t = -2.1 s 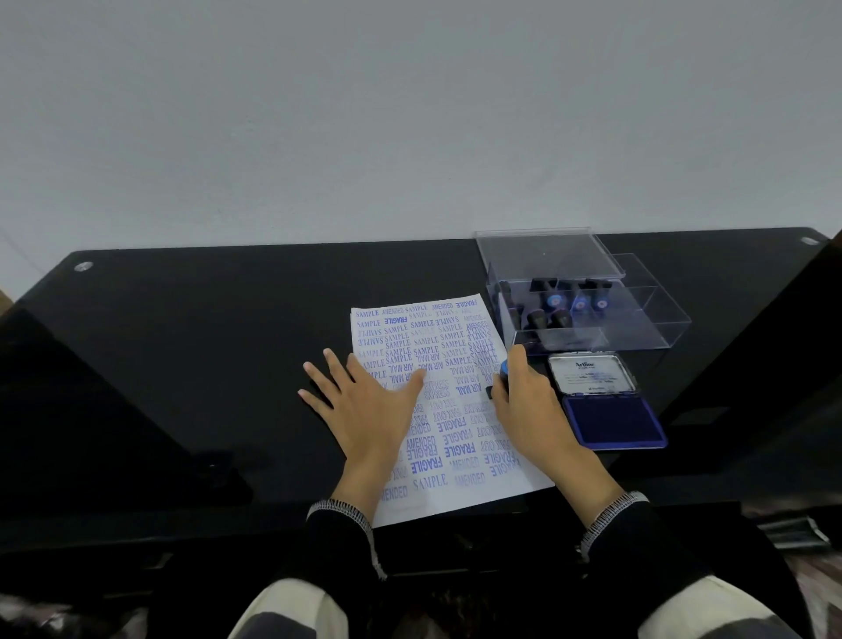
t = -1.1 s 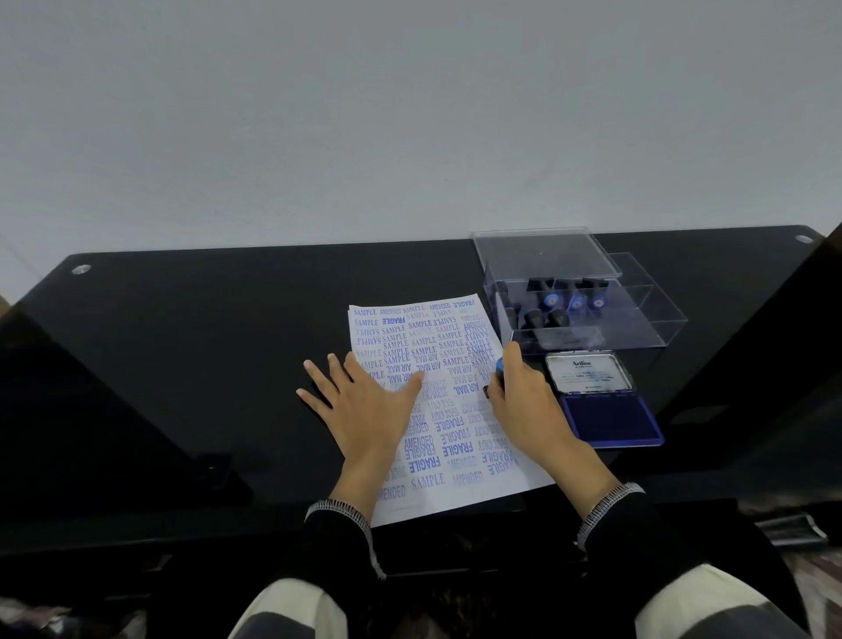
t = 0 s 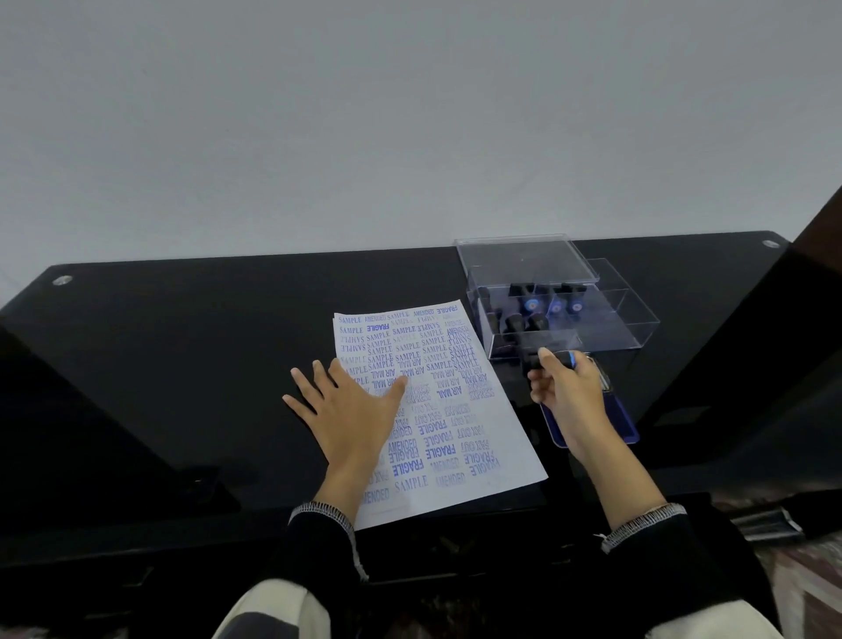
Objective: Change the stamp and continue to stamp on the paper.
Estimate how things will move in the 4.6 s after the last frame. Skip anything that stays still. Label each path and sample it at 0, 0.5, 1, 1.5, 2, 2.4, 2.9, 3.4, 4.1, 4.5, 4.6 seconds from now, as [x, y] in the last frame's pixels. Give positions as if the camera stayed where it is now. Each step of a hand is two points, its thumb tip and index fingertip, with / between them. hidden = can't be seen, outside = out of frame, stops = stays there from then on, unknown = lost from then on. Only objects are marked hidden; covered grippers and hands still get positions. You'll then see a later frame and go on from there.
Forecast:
black rubber stamp with blue cap: [555, 360] [539, 356] [544, 260] [527, 255] [519, 274] [510, 283] [502, 295] stops
black rubber stamp with blue cap: [529, 299] [529, 299] [529, 299] hidden hidden hidden hidden hidden [531, 295] [524, 272] [521, 259]
right hand: [539, 351]/[544, 360] [521, 350]/[540, 355] [531, 265]/[556, 260] [515, 260]/[530, 250] [507, 279]/[509, 274] [498, 288]/[504, 284] [512, 291]/[507, 288] [517, 280]/[517, 282] [534, 293]/[547, 283] [509, 274]/[527, 284] [511, 261]/[520, 270]

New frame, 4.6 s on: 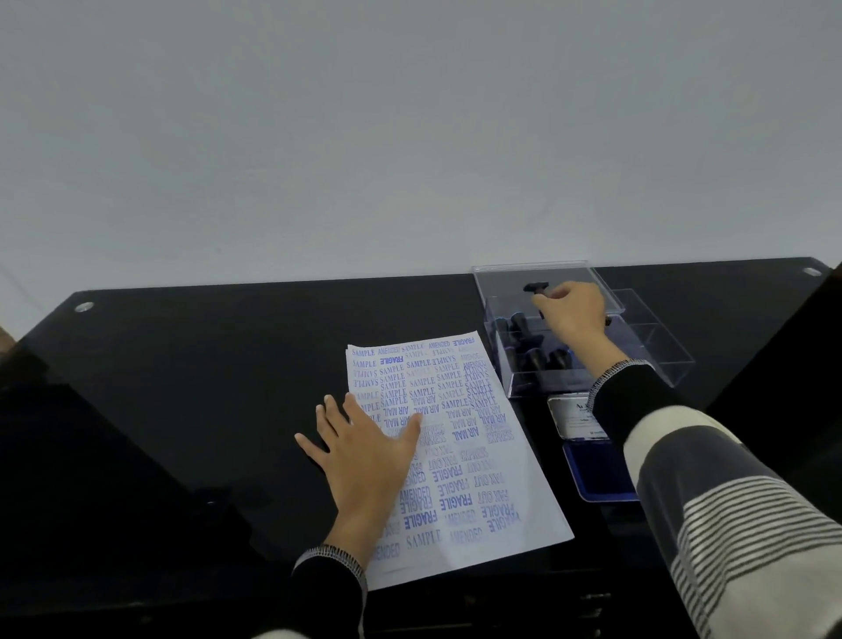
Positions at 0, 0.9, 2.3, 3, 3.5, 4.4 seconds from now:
black rubber stamp with blue cap: [542, 290] [620, 418] [593, 435] [594, 440] [589, 444] [594, 434]
left hand: [418, 411]/[344, 394] [527, 462]/[524, 435] [399, 415]/[410, 394] [376, 421]/[358, 403] stops
right hand: [532, 294]/[541, 303] [607, 407]/[622, 424] [593, 431]/[592, 419] [593, 433]/[594, 422] [595, 438]/[593, 420] [595, 433]/[596, 428]

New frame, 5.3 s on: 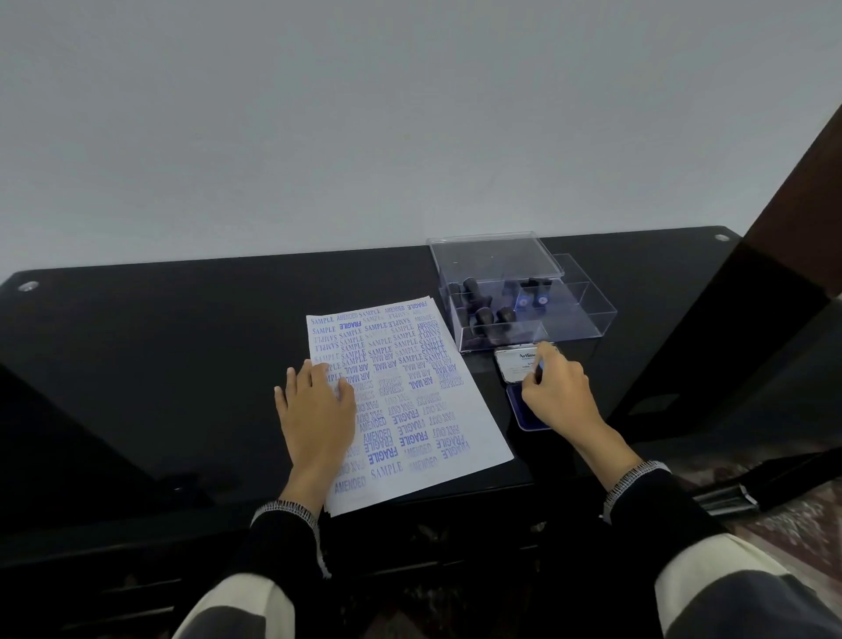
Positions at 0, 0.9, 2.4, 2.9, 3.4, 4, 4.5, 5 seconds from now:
black rubber stamp with blue cap: [538, 374] [535, 383] [455, 378] stops
right hand: [536, 377]/[537, 374] [534, 376]/[535, 370] [452, 373]/[454, 376] stops

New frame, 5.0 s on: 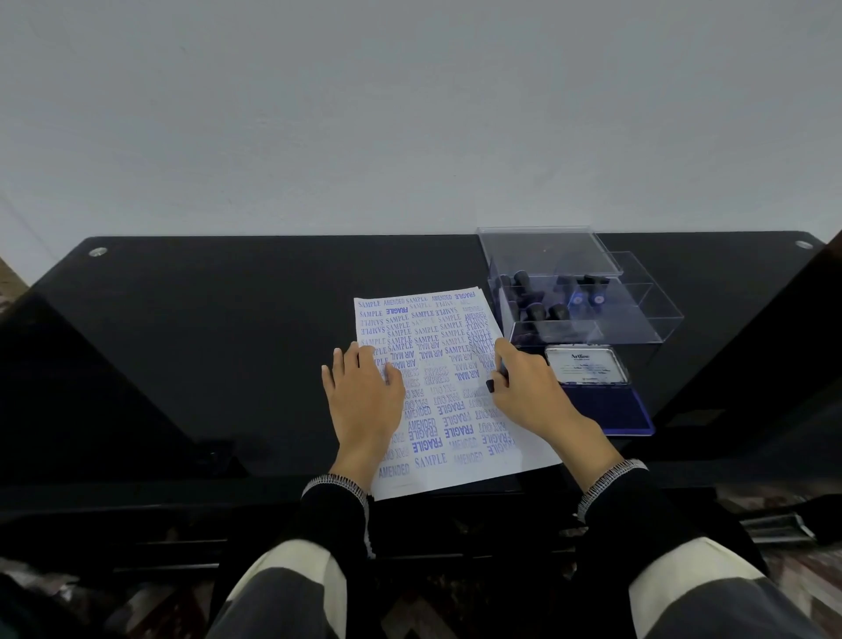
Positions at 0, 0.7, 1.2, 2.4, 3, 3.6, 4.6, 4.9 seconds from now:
black rubber stamp with blue cap: [500, 375] [555, 355] [587, 363] [594, 373] [587, 374] [590, 374] [589, 373] [595, 382]
right hand: [500, 372]/[503, 371] [539, 345]/[549, 358] [563, 350]/[567, 356] [590, 361]/[597, 378] [595, 366]/[595, 377] [594, 366]/[597, 378] [592, 366]/[598, 379] [592, 373]/[600, 388]

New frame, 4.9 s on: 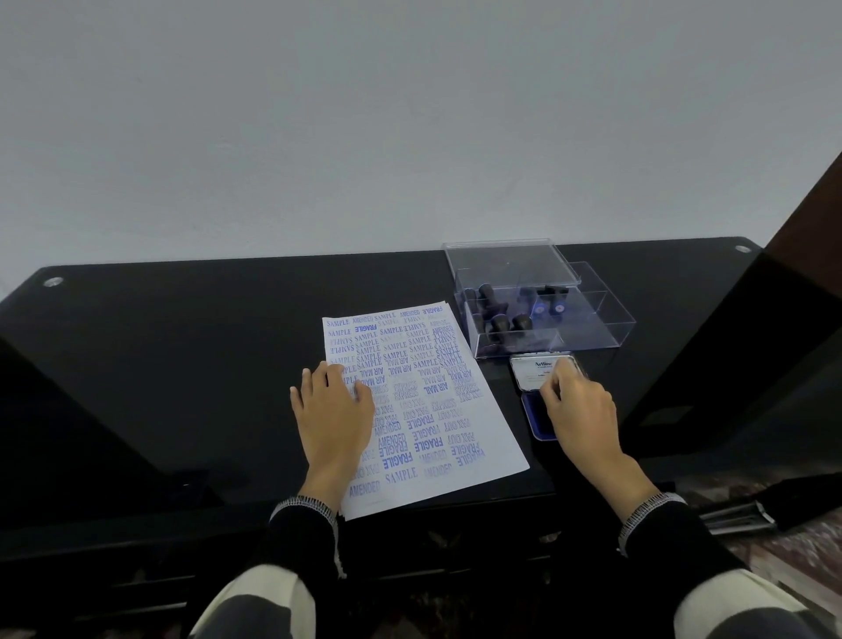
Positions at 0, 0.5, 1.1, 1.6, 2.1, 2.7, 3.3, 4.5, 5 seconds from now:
black rubber stamp with blue cap: [556, 387] [549, 377] [486, 374] [479, 386] stops
right hand: [553, 379]/[561, 393] [552, 371]/[558, 382] [477, 377]/[486, 374] [471, 387]/[485, 387] [470, 390]/[480, 386] [470, 393]/[481, 390] [469, 393]/[477, 388] [468, 394]/[476, 389] [470, 397]/[479, 394]

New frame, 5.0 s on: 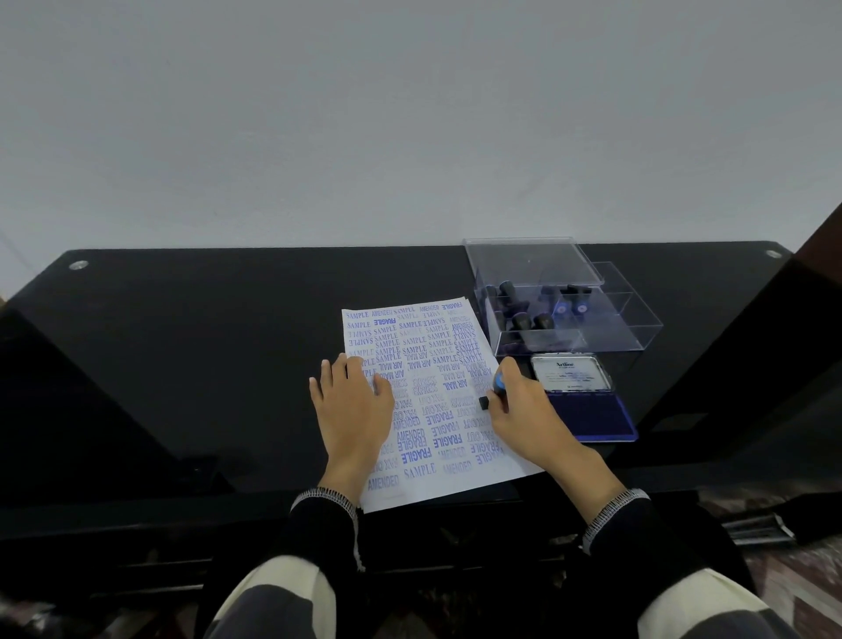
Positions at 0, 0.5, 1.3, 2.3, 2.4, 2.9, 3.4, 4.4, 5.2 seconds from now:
black rubber stamp with blue cap: [497, 390] [496, 388] [495, 387] [568, 367] [569, 375] [566, 309] [558, 269] [530, 271] [535, 282]
right hand: [491, 395]/[501, 393] [489, 391]/[498, 386] [488, 389]/[497, 385] [548, 362]/[553, 368] [550, 371]/[554, 373] [556, 312]/[572, 315] [546, 275]/[559, 249] [538, 276]/[531, 265] [544, 297]/[528, 284]

